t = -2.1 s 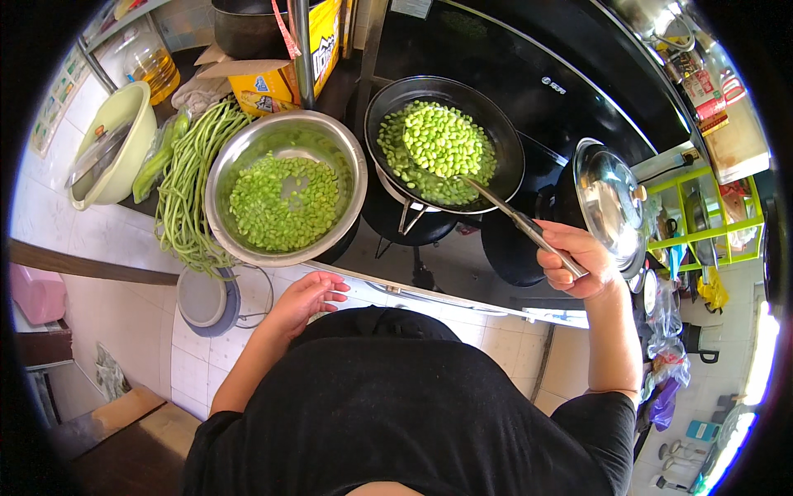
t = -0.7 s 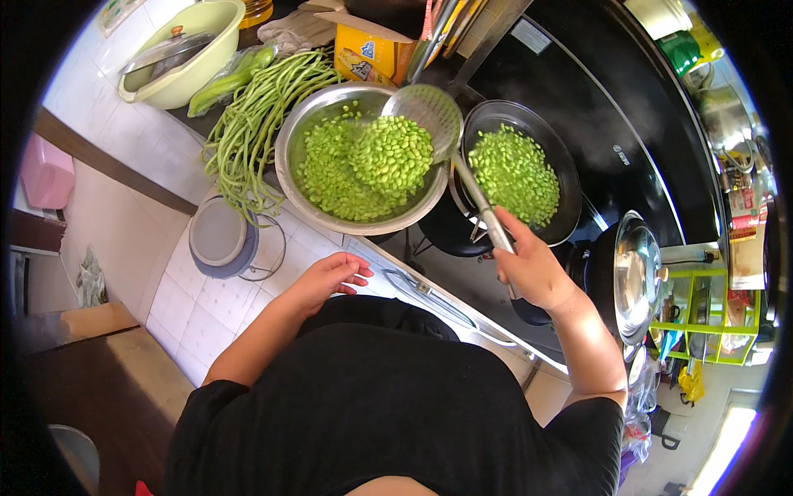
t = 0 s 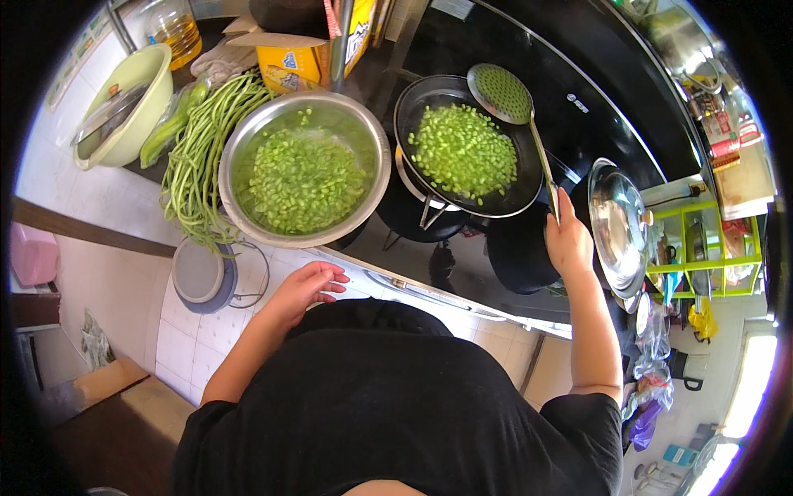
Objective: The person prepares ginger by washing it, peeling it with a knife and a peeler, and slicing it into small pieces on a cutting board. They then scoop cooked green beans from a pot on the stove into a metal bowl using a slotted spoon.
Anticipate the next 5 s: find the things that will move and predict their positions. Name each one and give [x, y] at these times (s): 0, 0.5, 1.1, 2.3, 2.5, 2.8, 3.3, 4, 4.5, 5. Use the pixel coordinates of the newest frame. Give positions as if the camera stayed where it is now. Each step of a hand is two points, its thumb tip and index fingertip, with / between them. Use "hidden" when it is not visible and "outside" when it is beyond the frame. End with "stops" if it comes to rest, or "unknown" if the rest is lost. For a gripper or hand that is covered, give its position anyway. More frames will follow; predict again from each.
metal slotted spoon: [532, 122] [512, 178] [479, 199] [452, 164] [399, 171] [390, 140] [476, 91] [492, 165] [491, 207] [506, 186]
left hand: [331, 271]/[341, 273] [341, 265]/[350, 270] [335, 267]/[346, 271] [336, 267]/[346, 271] [330, 269]/[341, 272] [320, 272]/[332, 275] [314, 261]/[329, 258] [333, 257]/[347, 258] stops
right hand: [552, 216]/[564, 189] [534, 238]/[526, 229] [541, 242]/[540, 245] [531, 248]/[505, 228] [474, 243]/[456, 235] [452, 230]/[448, 200] [516, 215]/[527, 177] [520, 226]/[510, 219] [554, 258]/[539, 257] [565, 254]/[547, 238]

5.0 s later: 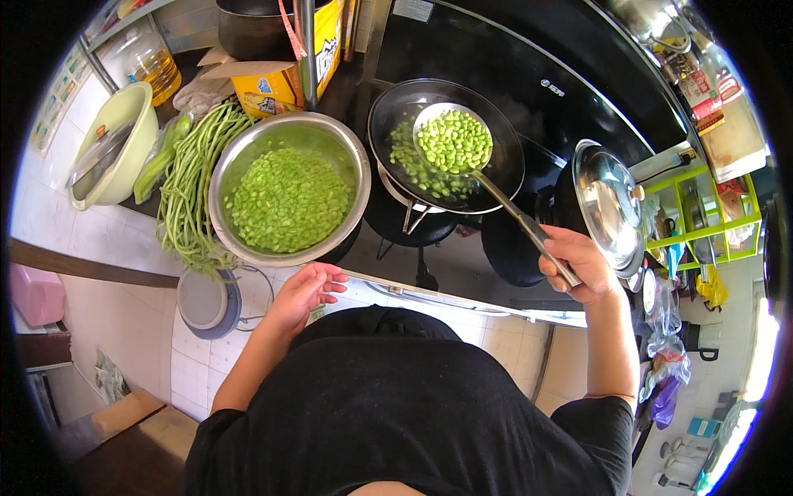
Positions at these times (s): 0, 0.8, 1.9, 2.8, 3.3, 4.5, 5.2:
metal slotted spoon: [483, 181] [374, 146] [461, 181] [468, 170] [380, 163] [460, 192] [466, 174]
left hand: [322, 273]/[337, 272] [309, 282]/[324, 282] [324, 279]/[337, 278] stops
right hand: [551, 241]/[532, 228] [448, 238]/[447, 201] [499, 232]/[490, 231] [531, 246]/[513, 226] [457, 261]/[455, 223] [527, 232]/[506, 227] [533, 245]/[514, 224]

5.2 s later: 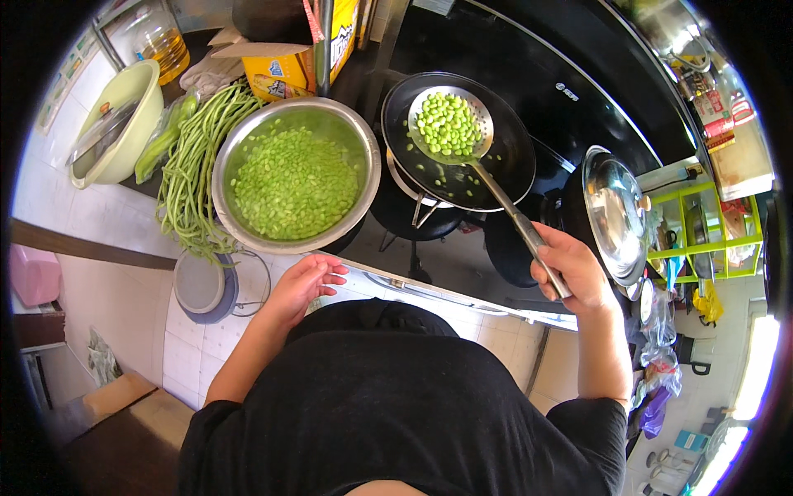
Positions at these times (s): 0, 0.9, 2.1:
metal slotted spoon: [481, 171] [483, 106] [496, 173]
right hand: [544, 248]/[525, 225] [517, 214]/[526, 185] [556, 226]/[538, 223]

